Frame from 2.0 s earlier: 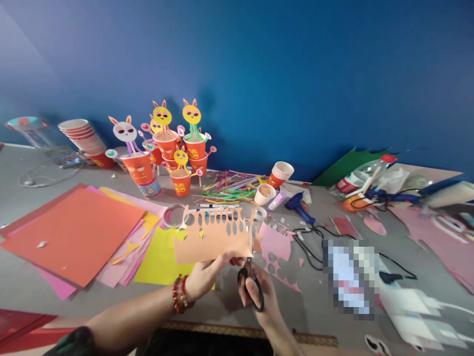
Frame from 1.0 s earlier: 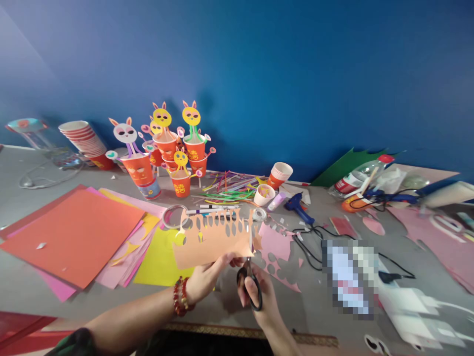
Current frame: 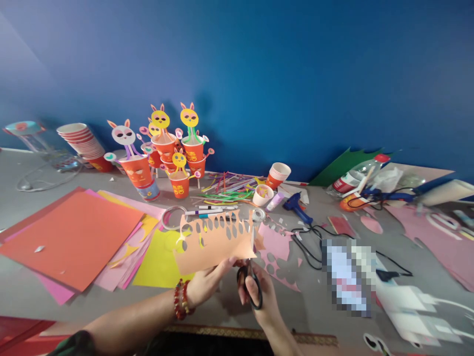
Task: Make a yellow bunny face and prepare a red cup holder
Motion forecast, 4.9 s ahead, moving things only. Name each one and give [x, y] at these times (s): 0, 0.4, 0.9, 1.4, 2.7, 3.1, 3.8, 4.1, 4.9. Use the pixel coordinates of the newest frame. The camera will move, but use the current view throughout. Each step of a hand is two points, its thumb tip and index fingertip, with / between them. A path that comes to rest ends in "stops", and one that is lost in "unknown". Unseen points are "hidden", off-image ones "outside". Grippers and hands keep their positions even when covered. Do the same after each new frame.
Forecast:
black-handled scissors: [250, 269] [250, 269] [248, 268] [246, 268] [267, 270] [316, 273] [321, 280] [314, 277] [260, 263]
peach paper sheet with oval holes: [216, 243] [215, 244] [217, 246] [217, 246] [202, 218] [242, 242] [284, 252] [283, 252] [283, 255]
small peach oval paper cutout: hidden hidden hidden hidden [226, 251] [226, 251] [226, 251] [225, 254] [233, 273]
left hand: [231, 257]/[237, 258] [233, 258]/[241, 259] [233, 258]/[240, 258] [233, 258]/[241, 260] [217, 225]/[217, 237] [250, 254]/[245, 274] [230, 250]/[229, 248] [225, 251]/[225, 252] [222, 280]/[230, 283]
right hand: [246, 277]/[234, 273] [245, 274]/[235, 276] [244, 273]/[241, 286] [240, 270]/[238, 285] [257, 278]/[270, 279] [302, 271]/[298, 276] [308, 271]/[303, 277] [298, 272]/[295, 279] [235, 276]/[243, 269]

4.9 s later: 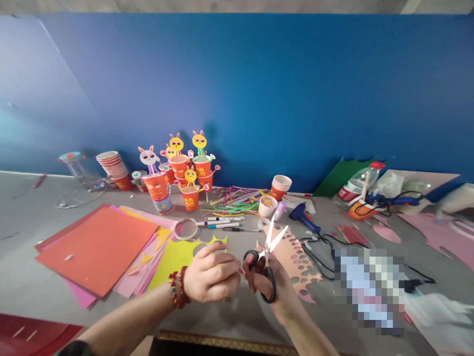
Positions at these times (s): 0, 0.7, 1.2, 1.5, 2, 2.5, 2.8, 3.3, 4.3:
black-handled scissors: [265, 257] [267, 263] [260, 275] [258, 298] [260, 299] [262, 300] [263, 301] [281, 288] hidden
small peach oval paper cutout: [241, 270] [242, 270] [241, 271] [244, 279] [247, 281] [249, 281] [251, 281] [255, 282] [252, 276]
left hand: [232, 280]/[239, 282] [240, 272]/[240, 275] [240, 269]/[240, 278] [242, 279]/[242, 286] [246, 282]/[245, 289] [248, 283]/[246, 288] [251, 283]/[248, 287] [254, 286]/[252, 293] [251, 271]/[248, 281]
right hand: [243, 268]/[250, 266] [243, 270]/[253, 265] [248, 289]/[252, 289] [257, 318]/[259, 319] [254, 323]/[266, 322] [254, 320]/[270, 321] [255, 322]/[272, 321] [263, 298]/[268, 300] unknown

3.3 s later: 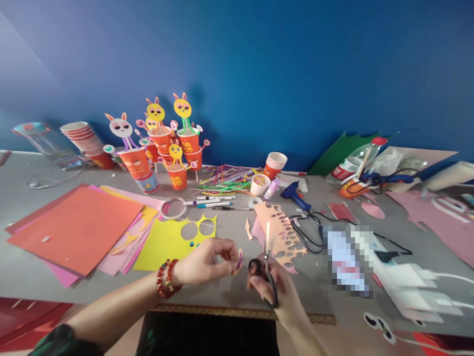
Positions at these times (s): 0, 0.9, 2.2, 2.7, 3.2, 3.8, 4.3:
black-handled scissors: [266, 264] hidden [247, 278] [247, 279] [274, 261] [264, 261] [262, 263]
small peach oval paper cutout: [240, 260] [237, 255] [234, 251] [234, 252] [241, 265] [240, 258] [240, 259]
left hand: [238, 264]/[236, 271] [235, 250]/[232, 260] [234, 248]/[228, 255] [235, 248]/[230, 255] [236, 263]/[238, 269] [238, 262]/[239, 268] [237, 267]/[239, 272]

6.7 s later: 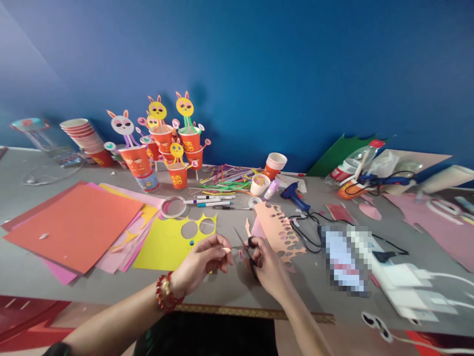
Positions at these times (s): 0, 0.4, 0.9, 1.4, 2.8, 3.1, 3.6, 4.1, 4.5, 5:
black-handled scissors: [247, 250] [237, 251] [249, 251] [263, 251] [255, 271] [255, 272] [255, 272] [255, 272] stops
small peach oval paper cutout: [227, 250] [209, 236] hidden hidden hidden hidden hidden hidden hidden hidden
left hand: [228, 250]/[226, 250] [215, 240]/[217, 240] [228, 239]/[233, 238] [243, 253]/[243, 252] [251, 252]/[248, 250] stops

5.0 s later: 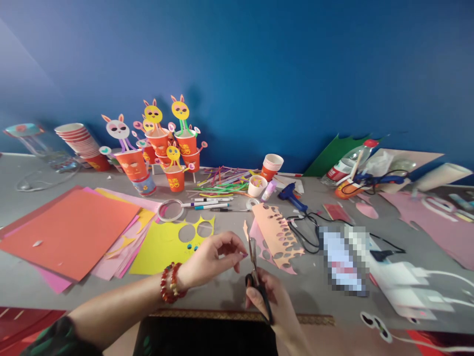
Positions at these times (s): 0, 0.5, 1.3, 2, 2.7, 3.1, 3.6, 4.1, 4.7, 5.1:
black-handled scissors: [256, 276] [255, 279] [255, 283] [262, 278] [277, 263] [272, 264] [265, 263] [260, 261] [256, 259] [249, 259]
small peach oval paper cutout: [244, 254] [244, 254] [242, 257] [243, 259] [246, 262] [243, 264] [237, 265] [226, 263] [193, 252] [189, 250]
left hand: [247, 255]/[244, 255] [246, 254]/[242, 253] [240, 256]/[243, 258] [246, 260]/[238, 256] [242, 261]/[241, 260] [243, 255]/[241, 264] [235, 257]/[232, 265] [222, 253]/[221, 260] [194, 247]/[192, 253] [191, 241]/[188, 248]
right hand: [245, 286]/[249, 292] [247, 291]/[256, 299] [245, 294]/[260, 301] [251, 285]/[260, 294] [249, 265]/[255, 261] [245, 265]/[250, 262] [240, 267]/[247, 262] unknown

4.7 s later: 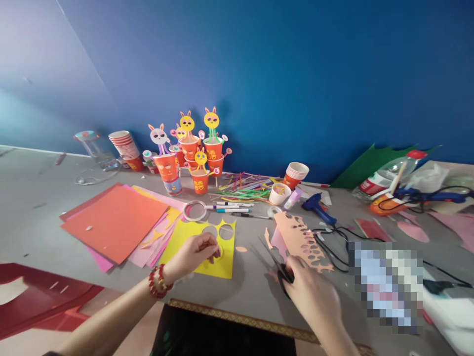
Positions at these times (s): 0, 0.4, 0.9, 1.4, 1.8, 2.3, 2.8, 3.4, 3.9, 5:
small peach oval paper cutout: [218, 251] [215, 249] [206, 242] [207, 245] [207, 246] [207, 246] [206, 241] [244, 222] hidden hidden
round yellow bunny face: [214, 250] [214, 250] [214, 250] [214, 250] [214, 252] [214, 253] [214, 252] [271, 232] [255, 232] [256, 241]
pink glue stick: [293, 199] [293, 199] [293, 199] [293, 199] [293, 199] [293, 199] [293, 199] [293, 199] [293, 199] [296, 212]
left hand: [219, 246]/[216, 252] [217, 240]/[213, 247] [208, 241]/[207, 246] [206, 245]/[206, 251] [207, 246]/[207, 250] [205, 244]/[206, 248] [205, 239]/[204, 245] [245, 226]/[248, 224] [257, 242]/[258, 224] [256, 254]/[257, 236]
right hand: [278, 271]/[286, 269] [280, 279]/[286, 275] [234, 264]/[234, 255] [216, 261]/[220, 246] [218, 261]/[220, 244] [218, 261]/[219, 244] [222, 261]/[217, 245] [272, 237]/[274, 228] [256, 238]/[257, 225] [294, 204]/[289, 207]

